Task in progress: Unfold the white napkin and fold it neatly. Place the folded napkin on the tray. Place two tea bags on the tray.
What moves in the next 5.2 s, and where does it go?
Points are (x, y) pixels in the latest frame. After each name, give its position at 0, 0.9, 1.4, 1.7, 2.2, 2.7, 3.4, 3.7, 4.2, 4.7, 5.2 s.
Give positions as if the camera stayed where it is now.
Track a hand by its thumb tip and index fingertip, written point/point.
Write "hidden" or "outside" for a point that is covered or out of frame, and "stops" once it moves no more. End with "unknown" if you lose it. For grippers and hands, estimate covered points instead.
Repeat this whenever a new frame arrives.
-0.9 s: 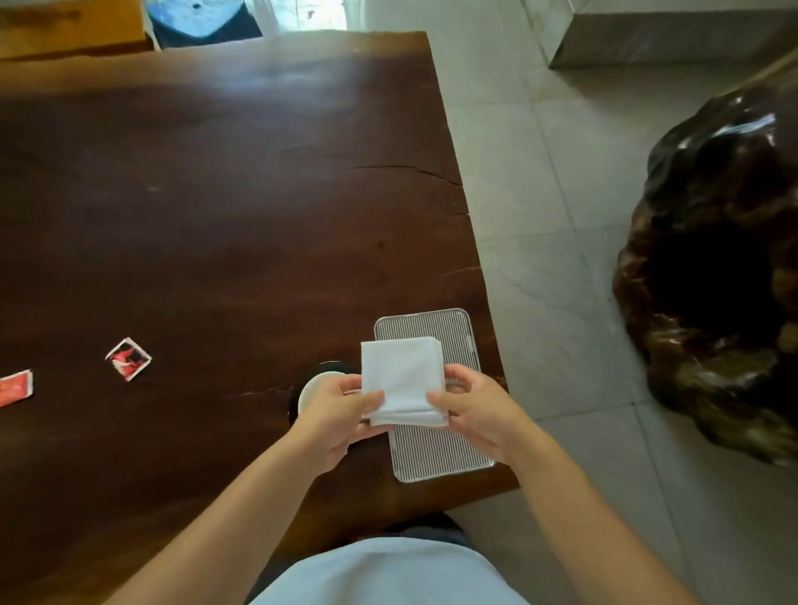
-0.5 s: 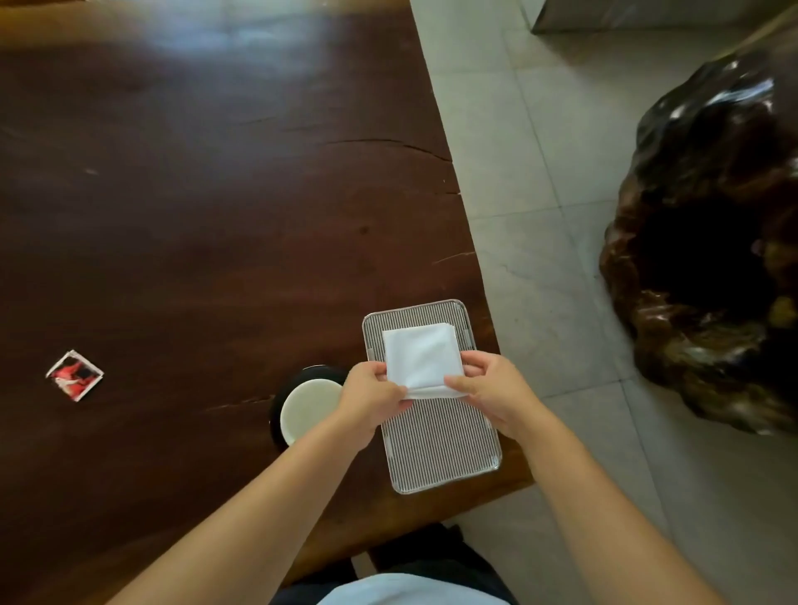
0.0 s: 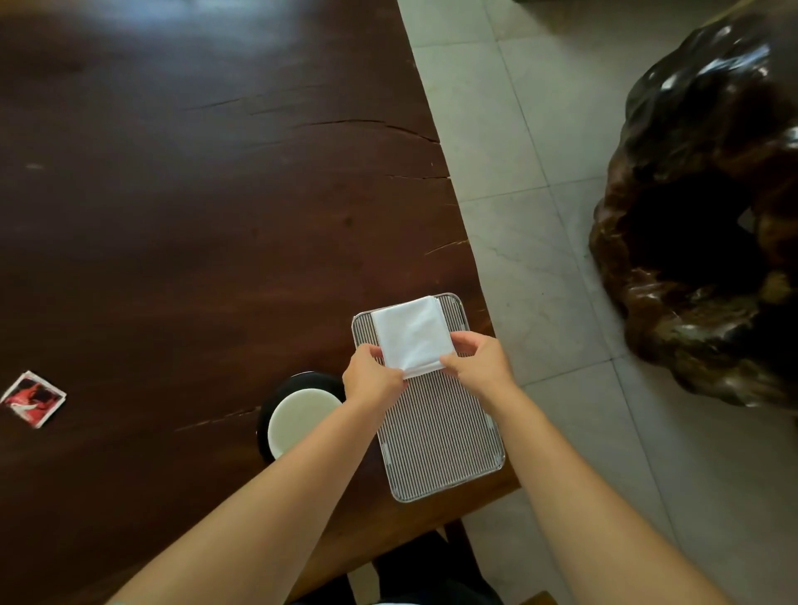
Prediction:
red tea bag packet: (32, 399) (32, 399) (32, 399) (32, 399) (32, 399) (31, 401) (103, 428) (71, 508) outside outside outside
left hand: (403, 377)/(385, 355) (338, 426)/(336, 418) (68, 602)/(63, 590) outside outside outside outside outside outside outside outside
right hand: (441, 357)/(444, 336) (394, 384)/(386, 370) (132, 550)/(125, 544) (44, 559)/(43, 550) outside outside (67, 447)/(73, 415) (19, 518)/(20, 503) outside outside outside

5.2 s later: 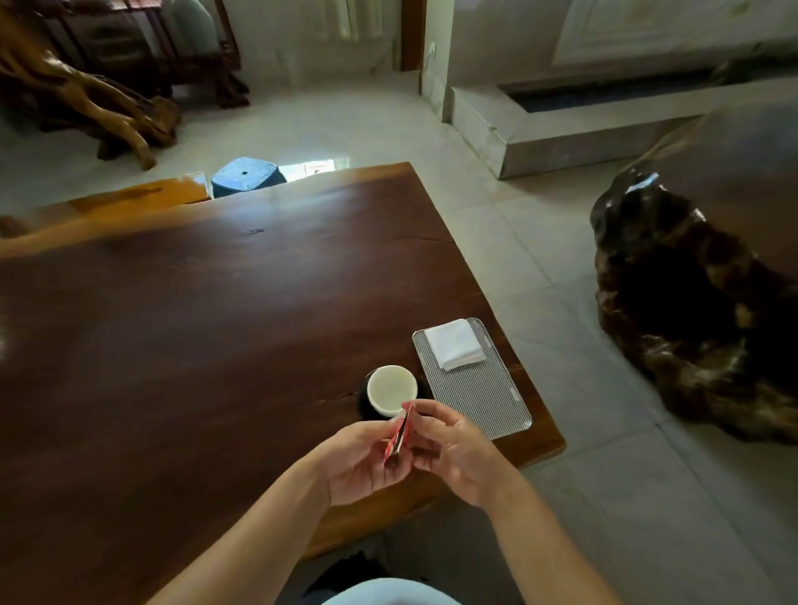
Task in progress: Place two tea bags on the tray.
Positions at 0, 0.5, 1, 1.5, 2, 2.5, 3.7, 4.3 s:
red tea bag packet: (397, 437) (407, 373) (402, 355) (428, 372) (453, 387) (449, 394) (461, 399) (457, 410)
red tea bag packet: (403, 435) (415, 365) (417, 350) (460, 362) (461, 374) (464, 381) (485, 397) (492, 398)
left hand: (409, 421)/(425, 427) (402, 353)/(404, 359) (387, 334)/(390, 338) (452, 341)/(452, 343) (464, 368)/(455, 364) (453, 375)/(457, 368) (469, 404)/(466, 400) (461, 411)/(454, 417)
right hand: (409, 413)/(401, 408) (397, 364)/(401, 354) (396, 350)/(405, 347) (452, 346)/(463, 340) (457, 374)/(457, 354) (462, 384)/(457, 377) (483, 391)/(484, 382) (493, 399)/(487, 376)

